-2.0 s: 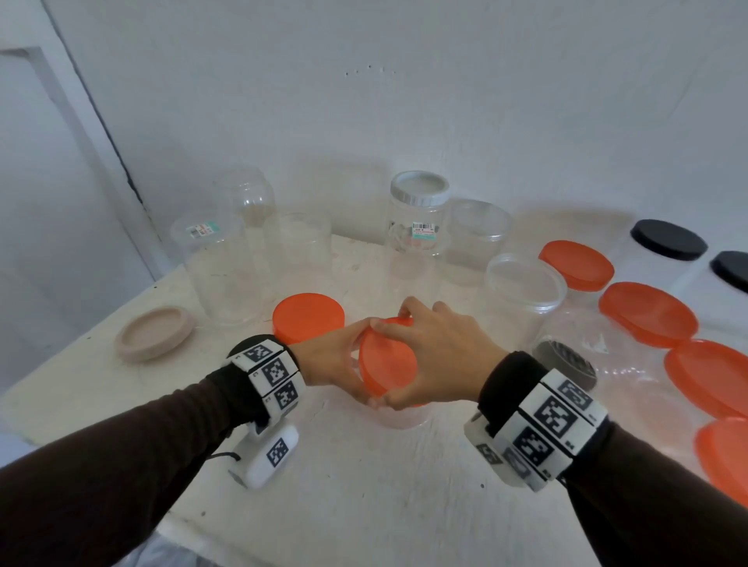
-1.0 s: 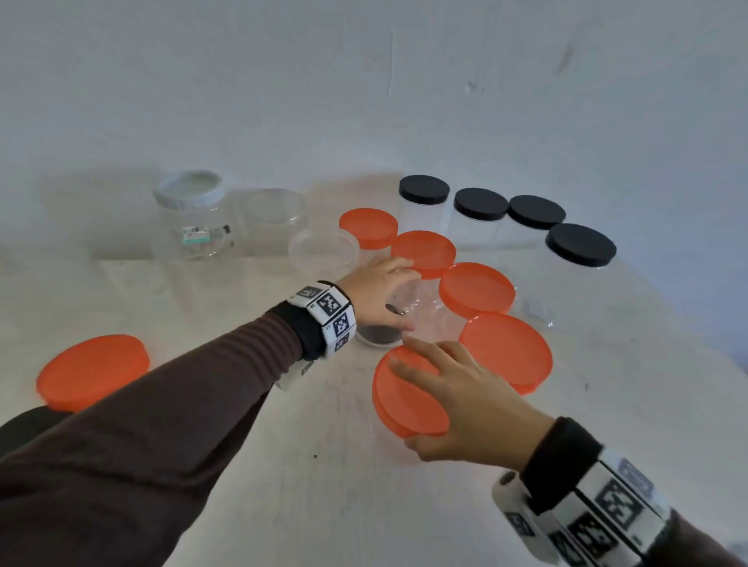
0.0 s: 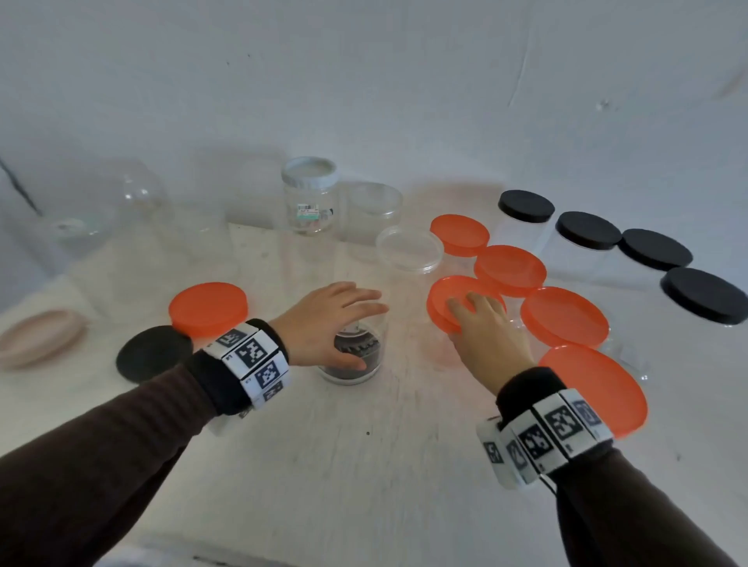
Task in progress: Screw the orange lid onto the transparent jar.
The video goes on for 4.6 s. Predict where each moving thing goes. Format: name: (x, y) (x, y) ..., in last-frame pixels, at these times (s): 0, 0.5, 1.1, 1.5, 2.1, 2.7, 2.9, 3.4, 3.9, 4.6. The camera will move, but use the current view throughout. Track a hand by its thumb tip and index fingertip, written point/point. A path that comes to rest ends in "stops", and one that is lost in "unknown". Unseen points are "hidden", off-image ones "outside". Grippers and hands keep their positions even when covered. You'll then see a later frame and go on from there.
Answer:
clear jar with orange lid: (463, 313) (457, 303) (448, 297) stops
orange lid: (208, 307) (208, 307) (214, 309) (221, 309) (221, 272) (252, 275) (268, 279) (300, 287) (352, 318) (383, 344)
short clear jar: (353, 341) (335, 342) (328, 346) (321, 347) (295, 321) (352, 331) (356, 334) (356, 333) (388, 356) (393, 371)
black lid: (351, 354) (327, 355) (262, 341) stops
left hand: (368, 365)/(387, 304) (353, 372)/(357, 295) (231, 335)/(226, 281) (237, 330)/(235, 279) (234, 297)/(229, 243) (266, 309)/(265, 241) (278, 315)/(282, 244) (313, 328)/(316, 250) (359, 366)/(372, 282) (386, 389)/(405, 310)
right hand: (451, 328)/(448, 296) (444, 316)/(448, 286) (310, 369)/(291, 297) (304, 369)/(275, 300) (284, 354)/(271, 271) (348, 364)/(361, 291) (346, 369)/(361, 287) (342, 383)/(371, 294) (370, 394)/(394, 321) (371, 395)/(393, 321)

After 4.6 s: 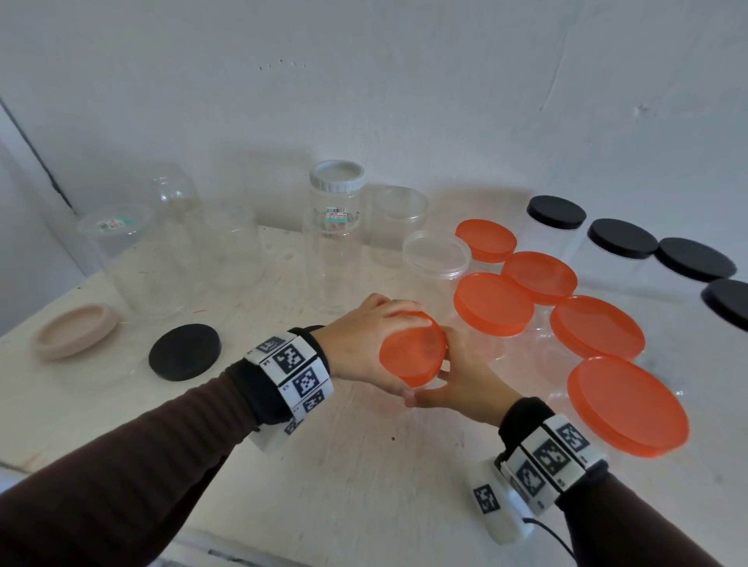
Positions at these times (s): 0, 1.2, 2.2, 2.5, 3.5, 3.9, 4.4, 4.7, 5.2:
orange lid: (413, 350) (387, 349) (388, 354) (390, 352) (387, 354) (387, 357) (388, 356) (412, 362) (491, 364)
short clear jar: (418, 376) (387, 379) (388, 382) (389, 383) (387, 384) (387, 386) (389, 389) (411, 393) (483, 397)
left hand: (415, 395)/(434, 315) (389, 394)/(386, 320) (388, 397)/(387, 323) (387, 395)/(387, 320) (386, 396)/(388, 322) (384, 397)/(386, 325) (386, 402)/(389, 325) (399, 400)/(408, 335) (468, 392)/(472, 339)
right hand: (399, 401)/(421, 326) (384, 392)/(355, 315) (394, 393)/(350, 326) (391, 396)/(356, 311) (387, 391)/(351, 322) (395, 397)/(346, 326) (363, 390)/(364, 313) (396, 400)/(383, 320) (482, 401)/(469, 343)

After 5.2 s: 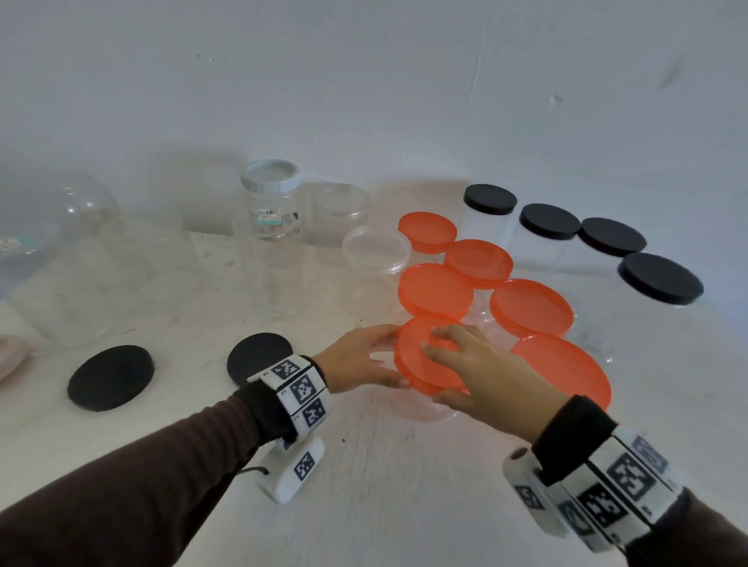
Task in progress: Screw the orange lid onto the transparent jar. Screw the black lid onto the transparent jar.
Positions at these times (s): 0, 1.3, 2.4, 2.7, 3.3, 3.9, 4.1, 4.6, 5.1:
orange lid: (434, 354) (454, 354) hidden hidden hidden hidden hidden hidden hidden
short clear jar: (428, 388) (455, 389) hidden hidden hidden hidden hidden hidden hidden
black lid: (259, 357) (255, 359) outside outside outside outside outside (39, 239) (98, 240)
tall clear jar: (42, 286) (42, 286) (42, 286) (36, 285) (100, 286) (167, 299) (166, 288) (177, 290) (186, 299)
left hand: (413, 384)/(416, 331) (275, 384)/(276, 327) outside outside outside outside (1, 257)/(6, 190) (41, 261)/(56, 200) (94, 261)/(126, 210)
right hand: (426, 392)/(411, 336) (443, 394)/(448, 361) outside (26, 295)/outside (96, 314)/(88, 240) (157, 339)/(177, 265) (147, 338)/(176, 269) (146, 335)/(178, 280) (152, 329)/(182, 278)

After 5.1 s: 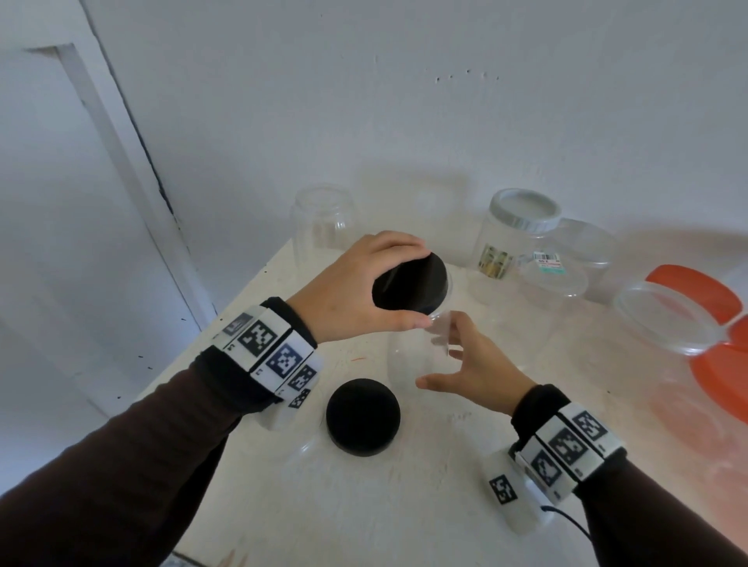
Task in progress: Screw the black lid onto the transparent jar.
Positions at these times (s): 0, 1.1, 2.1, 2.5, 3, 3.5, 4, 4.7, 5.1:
black lid: (410, 284) (420, 284) (421, 293) (423, 296) (422, 295) (421, 301) (420, 303) (429, 303) (429, 308)
tall clear jar: (421, 339) (414, 342) (412, 345) (412, 347) (414, 348) (412, 352) (413, 353) (418, 356) (419, 358)
left hand: (430, 316)/(432, 250) (431, 335)/(406, 244) (426, 342)/(420, 274) (426, 344)/(427, 282) (429, 345)/(427, 286) (430, 348)/(424, 284) (433, 349)/(425, 285) (437, 356)/(431, 290) (439, 357)/(433, 291)
right hand: (411, 377)/(430, 320) (425, 338)/(436, 243) (435, 325)/(375, 274) (439, 330)/(374, 284) (410, 331)/(389, 271) (426, 346)/(376, 285) (420, 348)/(373, 284) (410, 341)/(394, 284) (429, 352)/(391, 285)

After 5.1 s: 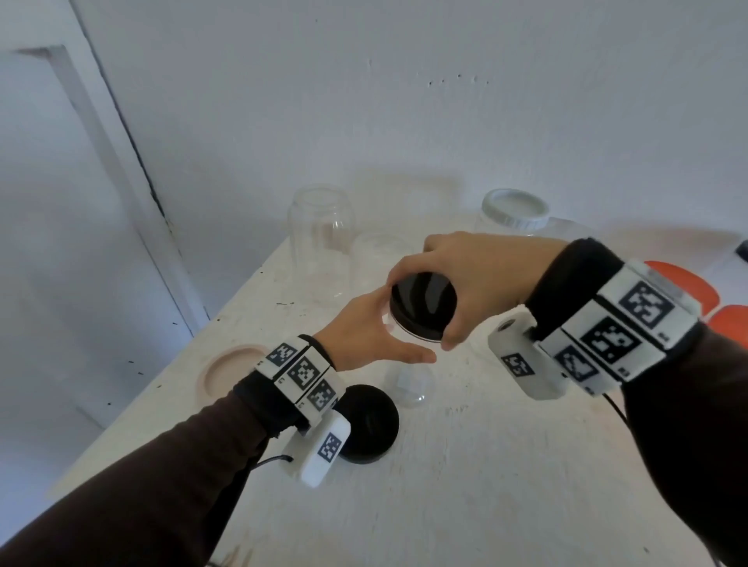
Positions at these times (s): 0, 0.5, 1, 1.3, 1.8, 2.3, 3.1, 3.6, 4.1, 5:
black lid: (424, 304) (431, 305) (431, 305) (425, 308) (424, 303) (433, 308) (502, 289) outside outside outside
tall clear jar: (415, 354) (417, 356) (417, 356) (413, 356) (414, 354) (420, 358) (473, 349) outside outside outside
left hand: (435, 352)/(427, 289) (436, 354)/(428, 290) (435, 356)/(429, 291) (432, 358)/(428, 294) (435, 359)/(430, 293) (440, 361)/(432, 294) (474, 350)/(456, 270) outside/(724, 258) outside outside
right hand: (426, 347)/(387, 283) (403, 337)/(400, 282) (388, 323)/(403, 281) (417, 353)/(382, 287) (415, 346)/(384, 287) (412, 342)/(393, 278) (444, 322)/(436, 253) outside/(733, 240) outside outside

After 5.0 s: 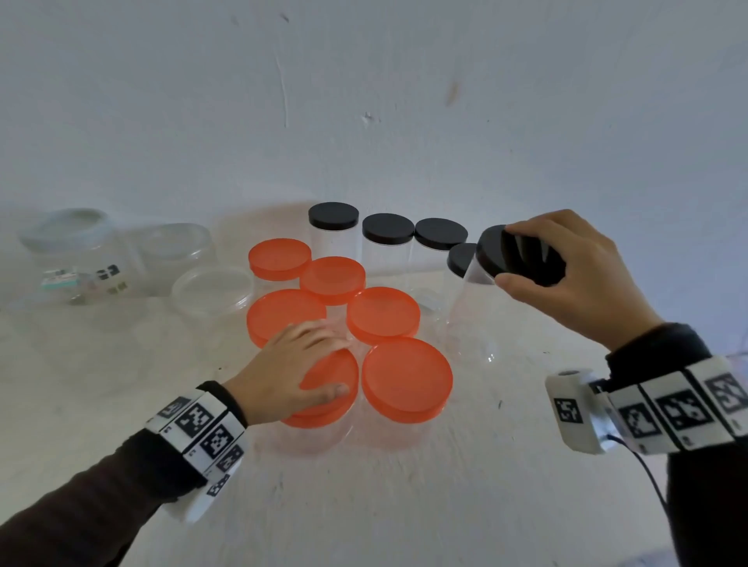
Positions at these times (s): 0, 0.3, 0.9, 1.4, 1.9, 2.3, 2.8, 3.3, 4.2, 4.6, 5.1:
black lid: (520, 256) (489, 300) (483, 302) (476, 300) (460, 300) hidden hidden hidden hidden hidden hidden
tall clear jar: (486, 311) (475, 346) (470, 346) (461, 347) (443, 339) hidden hidden hidden hidden hidden hidden
tall clear jar: (84, 333) (84, 333) (84, 333) (84, 333) (84, 333) (84, 333) (84, 333) (13, 337) (31, 356) (25, 358) (59, 364)
left hand: (348, 388)/(356, 340) (349, 386)/(354, 340) (350, 386)/(355, 339) (345, 380)/(349, 331) (201, 384)/(220, 373) outside outside outside outside outside outside
right hand: (497, 276)/(504, 230) (465, 325)/(470, 273) (463, 326)/(464, 291) (458, 317)/(456, 292) (255, 342)/(265, 336) outside outside outside outside/(40, 331) outside/(20, 333) outside/(32, 345)

